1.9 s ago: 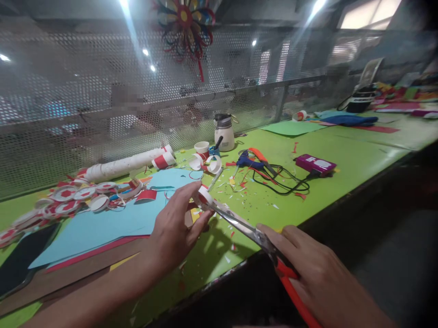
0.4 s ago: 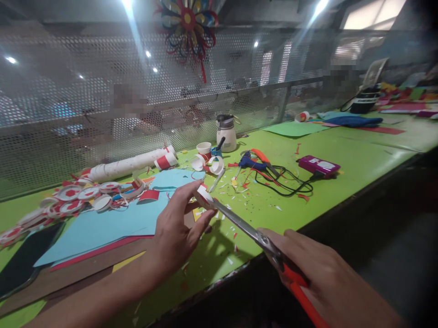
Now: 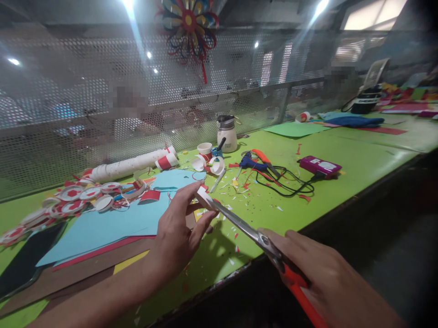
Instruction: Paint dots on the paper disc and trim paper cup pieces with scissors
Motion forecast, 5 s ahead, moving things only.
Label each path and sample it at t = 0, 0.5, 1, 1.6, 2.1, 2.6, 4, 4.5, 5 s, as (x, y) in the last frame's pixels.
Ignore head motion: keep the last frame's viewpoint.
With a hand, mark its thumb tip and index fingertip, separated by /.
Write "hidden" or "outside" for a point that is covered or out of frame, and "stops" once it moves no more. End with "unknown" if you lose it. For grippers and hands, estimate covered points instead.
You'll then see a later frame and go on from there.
large scissors with red and yellow handles: (271, 249) (268, 246) (266, 246) (266, 245) (264, 245) (265, 245) (270, 254) (279, 259) (286, 217)
white and red paper cup base: (205, 198) (203, 197) (202, 196) (204, 197) (204, 198) (204, 200) (209, 204) (211, 207) (213, 207)
left hand: (210, 209)/(203, 185) (209, 208)/(202, 186) (208, 208)/(201, 186) (208, 209)/(202, 186) (208, 208)/(202, 187) (209, 210)/(204, 186) (212, 215)/(210, 192) (214, 219)/(214, 196) (218, 214)/(216, 194)
right hand: (287, 266)/(258, 241) (282, 269)/(258, 245) (284, 266)/(257, 244) (280, 266)/(257, 248) (276, 263)/(255, 248) (275, 266)/(254, 245) (273, 278)/(250, 257) (271, 270)/(258, 270) (280, 229)/(274, 225)

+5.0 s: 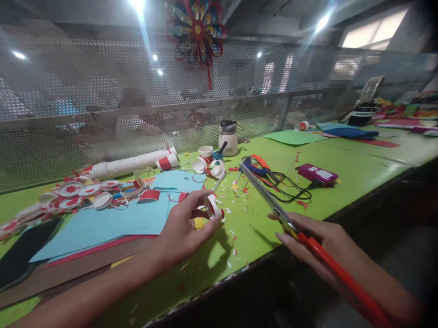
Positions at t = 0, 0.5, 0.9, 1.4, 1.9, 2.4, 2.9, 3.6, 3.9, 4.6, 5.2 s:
large scissors with red and yellow handles: (285, 220) (243, 196) (237, 210) (252, 204) (272, 229) (297, 259) (296, 262) (296, 268) (295, 260) (287, 248) (249, 213)
white and red paper cup base: (214, 208) (218, 217) (218, 219) (216, 213) (218, 210) (220, 209) (219, 212) (214, 205) (215, 206) (212, 202) (206, 197)
left hand: (218, 215)/(218, 196) (223, 230)/(226, 207) (217, 230)/(224, 211) (222, 222)/(223, 200) (219, 224)/(228, 197) (218, 223)/(232, 197) (218, 226)/(231, 199) (215, 216)/(225, 195) (214, 213)/(225, 195) (212, 208)/(219, 189) (211, 203)/(211, 186)
right hand: (278, 232)/(272, 228) (227, 214)/(223, 196) (228, 220)/(220, 205) (239, 218)/(234, 208) unknown

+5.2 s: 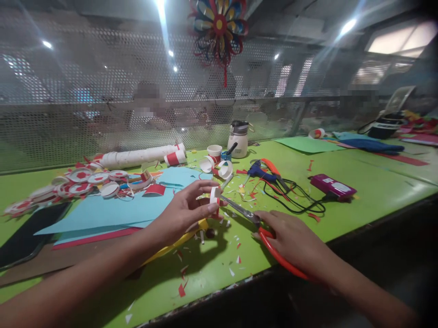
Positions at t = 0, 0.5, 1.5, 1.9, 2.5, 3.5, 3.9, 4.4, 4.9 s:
large scissors with red and yellow handles: (255, 220) (242, 218) (253, 224) (253, 224) (253, 224) (253, 224) (253, 224) (245, 218) (245, 219)
white and red paper cup base: (215, 200) (212, 195) (208, 192) (212, 194) (216, 197) (217, 207) (214, 202) (215, 197) (215, 202)
left hand: (219, 206)/(220, 189) (218, 205)/(215, 187) (214, 201)/(207, 182) (215, 207)/(208, 176) (220, 212)/(213, 188) (213, 195)/(227, 193) (209, 198)/(220, 188) (213, 208)/(221, 186) (218, 217)/(227, 188)
right hand: (261, 231)/(254, 218) (245, 213)/(237, 204) (222, 183)/(219, 193) (214, 197)/(211, 208) (217, 193)/(219, 193) (217, 198)/(216, 195) (219, 193)/(218, 189) (271, 239)/(255, 228) (265, 234)/(247, 220)

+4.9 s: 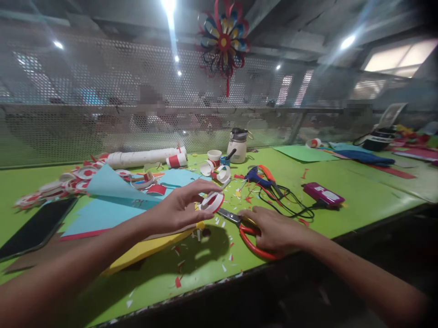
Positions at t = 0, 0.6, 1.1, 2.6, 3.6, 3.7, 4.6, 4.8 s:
large scissors with red and yellow handles: (240, 220) (251, 212) (221, 201) (218, 220) stops
white and red paper cup base: (212, 202) (188, 198) (159, 176) (170, 188) (172, 191) stops
left hand: (214, 215)/(224, 190) (191, 212)/(195, 186) (154, 183)/(165, 169) (169, 194)/(175, 180) (170, 196)/(177, 182) stops
right hand: (258, 236)/(242, 221) (262, 231)/(246, 213) (223, 211)/(224, 214) (209, 235)/(207, 225) stops

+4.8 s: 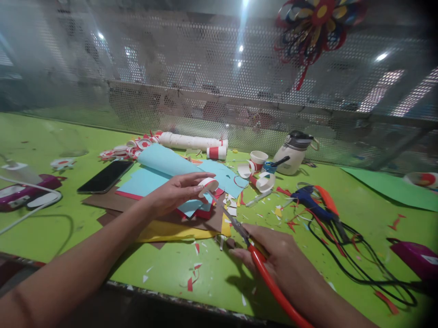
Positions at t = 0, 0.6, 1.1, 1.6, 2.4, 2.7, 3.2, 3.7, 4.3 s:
large scissors with red and yellow handles: (247, 239) (247, 237) (247, 230) (250, 231) (252, 225) (251, 225) (251, 229) stops
left hand: (204, 190)/(215, 177) (201, 189)/(211, 175) (199, 189)/(210, 175) (198, 189)/(210, 176) (196, 183)/(209, 173) (196, 182)/(209, 173) (198, 186)/(212, 177) stops
right hand: (234, 250)/(232, 237) (239, 248)/(238, 258) (260, 233)/(246, 259) (254, 227)/(242, 253) (258, 218)/(237, 237) (257, 222)/(242, 244) (258, 217)/(234, 239) (257, 220)/(234, 243) (257, 221)/(234, 244)

